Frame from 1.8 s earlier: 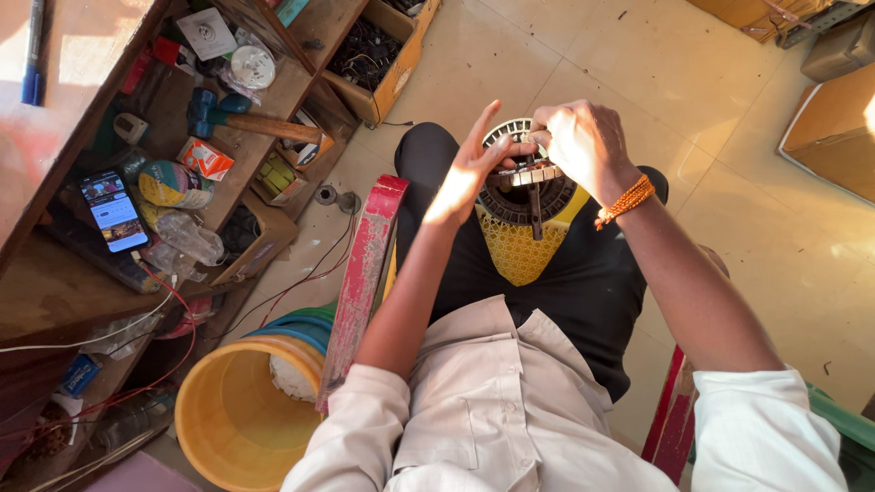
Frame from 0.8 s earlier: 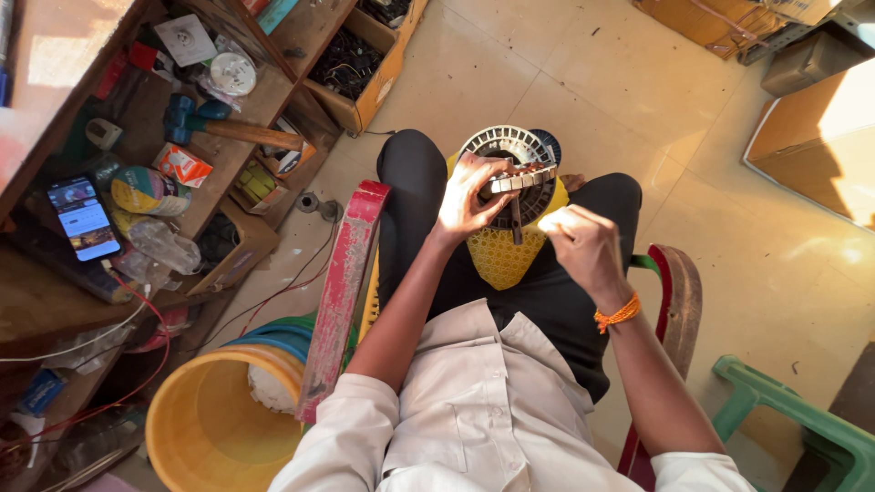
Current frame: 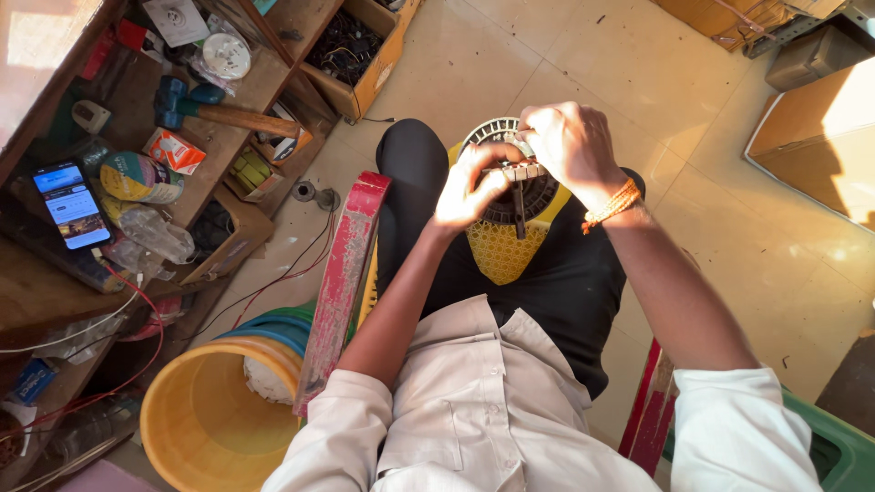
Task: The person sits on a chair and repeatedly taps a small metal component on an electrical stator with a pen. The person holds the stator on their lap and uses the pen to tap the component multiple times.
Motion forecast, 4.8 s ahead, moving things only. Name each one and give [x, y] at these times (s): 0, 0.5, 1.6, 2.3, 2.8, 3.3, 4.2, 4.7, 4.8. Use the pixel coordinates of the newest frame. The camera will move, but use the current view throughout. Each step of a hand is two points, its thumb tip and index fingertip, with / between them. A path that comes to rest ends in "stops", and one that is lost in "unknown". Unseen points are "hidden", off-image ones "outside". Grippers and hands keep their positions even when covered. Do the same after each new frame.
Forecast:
thin pen-like tool: [526, 133] [503, 179] [560, 221] [538, 139] [505, 159] [515, 201] [549, 220] [532, 161] [531, 146]
left hand: [513, 178]/[517, 153] [512, 165]/[519, 127] [524, 190]/[519, 161] [521, 184]/[517, 158] [514, 163]/[503, 102] [514, 167]/[516, 154] [512, 191]/[509, 162] stops
right hand: [520, 129]/[525, 130] [507, 175]/[518, 171] [553, 217]/[553, 212] [539, 128]/[540, 128] [514, 162]/[519, 162] [518, 200]/[516, 197] [537, 211]/[535, 212] [536, 172]/[542, 171] [536, 154]/[538, 150]

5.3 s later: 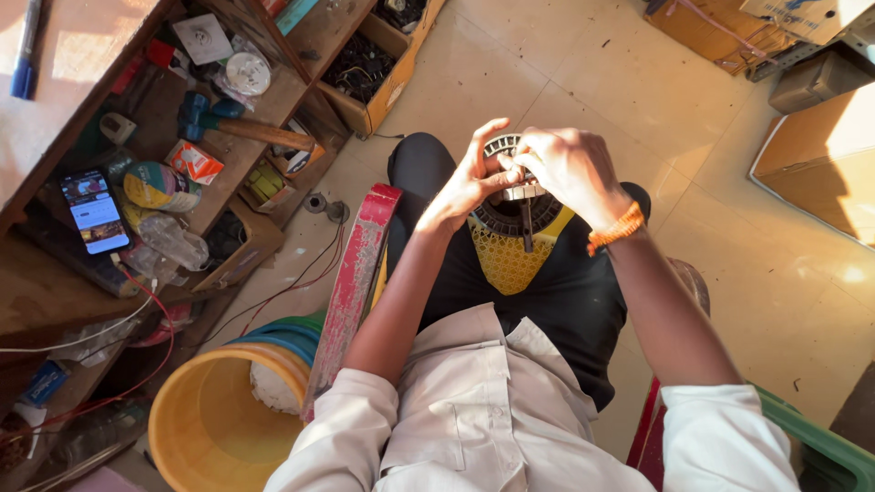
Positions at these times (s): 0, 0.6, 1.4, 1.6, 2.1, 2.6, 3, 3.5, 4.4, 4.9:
thin pen-like tool: [514, 160] [524, 225] [539, 161] [535, 146] [513, 191] [542, 232] [551, 185] [536, 147] [521, 197] [517, 204]
left hand: [517, 172]/[508, 121] [521, 182]/[525, 159] [524, 196]/[521, 170] [528, 205]/[520, 177] [517, 177]/[515, 160] [526, 210]/[525, 174] [523, 199]/[523, 175] [527, 200]/[524, 171] [522, 183]/[522, 174] [509, 180]/[511, 170]
right hand: [520, 153]/[528, 152] [521, 224]/[522, 225] [544, 165]/[549, 166] [537, 142]/[543, 143] [517, 195]/[521, 191] [542, 229]/[542, 230] [554, 194]/[552, 191] [534, 145]/[538, 146] [523, 197]/[525, 195] [517, 202]/[520, 200]

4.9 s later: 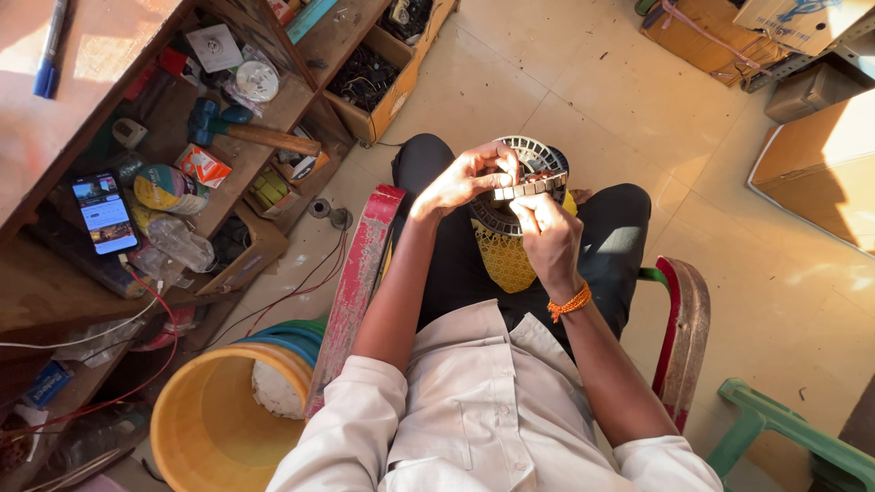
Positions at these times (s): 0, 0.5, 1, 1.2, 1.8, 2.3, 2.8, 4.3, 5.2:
thin pen-like tool: [520, 205] [558, 240] [543, 182] [536, 165] [515, 176] [523, 207] [569, 219] [521, 209] [545, 168]
left hand: [512, 182]/[514, 173] [525, 203]/[525, 177] [524, 199]/[520, 175] [526, 200]/[527, 178] [515, 180]/[520, 136] [522, 178]/[524, 161] [529, 203]/[524, 176] [517, 180]/[526, 146] [531, 200]/[528, 176]
right hand: [520, 203]/[523, 201] [544, 234]/[546, 230] [547, 193]/[542, 190] [542, 172]/[538, 168] [516, 173]/[526, 170] [520, 208]/[520, 209] [568, 217]/[565, 216] [520, 207]/[523, 209] [547, 165]/[552, 166]

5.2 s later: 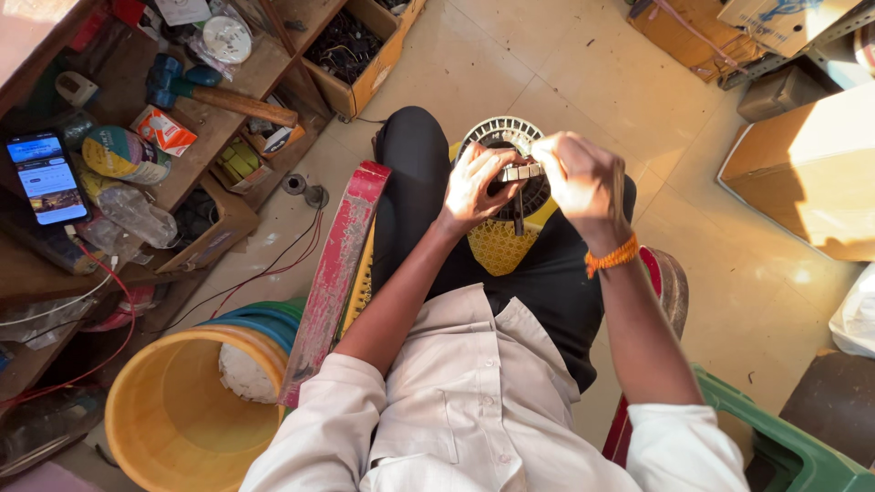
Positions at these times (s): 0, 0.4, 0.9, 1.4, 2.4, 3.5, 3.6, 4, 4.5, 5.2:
thin pen-like tool: [537, 150] [513, 138] [518, 191] [542, 228] [514, 136] [524, 224] [551, 222] [527, 163] [523, 137] [509, 188]
left hand: [519, 184]/[518, 158] [507, 153]/[495, 109] [507, 160]/[510, 142] [513, 192]/[512, 162] [503, 148]/[493, 116] [513, 187]/[511, 164] [516, 185]/[513, 159] [514, 182]/[511, 159] [496, 149]/[488, 109] [503, 161]/[508, 146]
right hand: [540, 147]/[545, 148] [513, 136]/[520, 137] [514, 186]/[519, 194] [530, 223]/[530, 226] [513, 133]/[516, 134] [524, 222]/[524, 222] [545, 216]/[547, 213] [532, 167]/[532, 164] [522, 126]/[522, 127] [506, 185]/[511, 186]

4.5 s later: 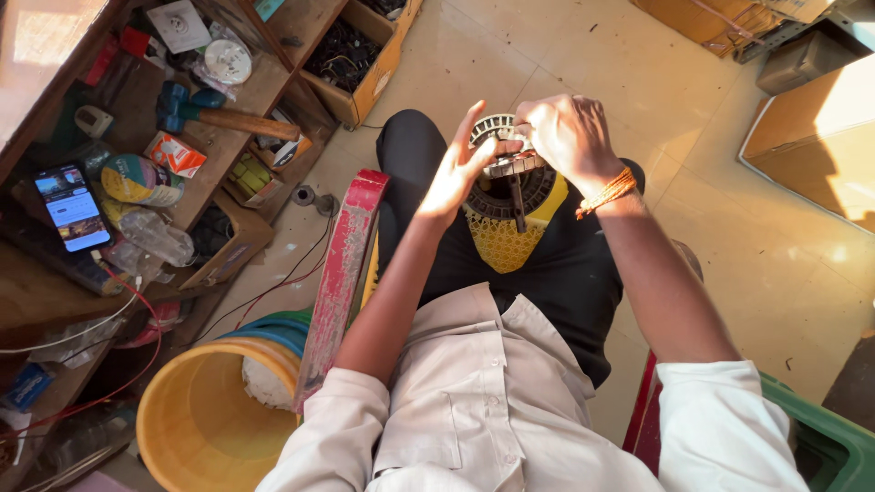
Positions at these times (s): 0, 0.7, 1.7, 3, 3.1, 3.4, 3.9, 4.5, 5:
thin pen-like tool: [521, 131] [509, 183] [526, 156] [515, 192] [514, 204] [561, 223] [571, 153] [621, 162] [544, 169]
left hand: [494, 145]/[485, 106] [503, 157]/[507, 141] [517, 178]/[513, 156] [507, 158]/[509, 141] [506, 159]/[510, 141] [517, 185]/[513, 159] stops
right hand: [519, 120]/[520, 121] [506, 181]/[511, 182] [532, 157]/[536, 155] [513, 188]/[515, 191] [511, 200]/[512, 201] [548, 215]/[549, 209] [572, 150]/[574, 157] [616, 163]/[617, 158] [542, 174]/[545, 168]

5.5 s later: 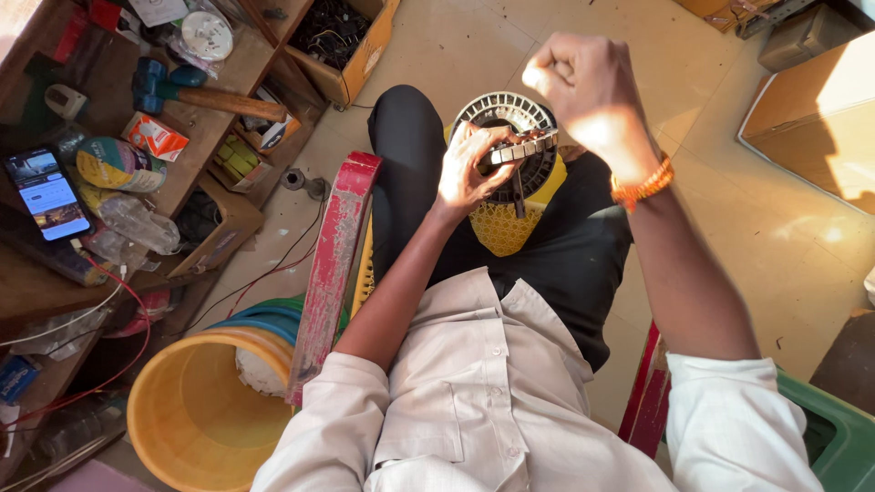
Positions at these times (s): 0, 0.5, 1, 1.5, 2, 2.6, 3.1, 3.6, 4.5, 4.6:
metal stator with shaft: [520, 149] [514, 158] [515, 149] [519, 158] [513, 159] [506, 161] [515, 149] [513, 152] [507, 147] [506, 147]
thin pen-like tool: [537, 74] [517, 121] [518, 188] [559, 209] [524, 138] [498, 131] [500, 168] [540, 203] [552, 201] [553, 202]
left hand: [516, 165]/[511, 138] [506, 142]/[509, 122] [501, 139]/[505, 140] [515, 173]/[511, 147] [515, 167]/[510, 147] [505, 144]/[493, 88] [491, 150]/[494, 147] [499, 176]/[500, 139] [497, 167]/[511, 134] [501, 164]/[508, 129]
right hand: [538, 77]/[542, 79] [514, 118]/[523, 119] [517, 182]/[518, 184] [547, 208]/[546, 208] [526, 139]/[531, 139] [507, 128]/[517, 125] [502, 169]/[507, 168] [527, 194]/[528, 193] [537, 192]/[535, 197] [536, 194]/[536, 198]

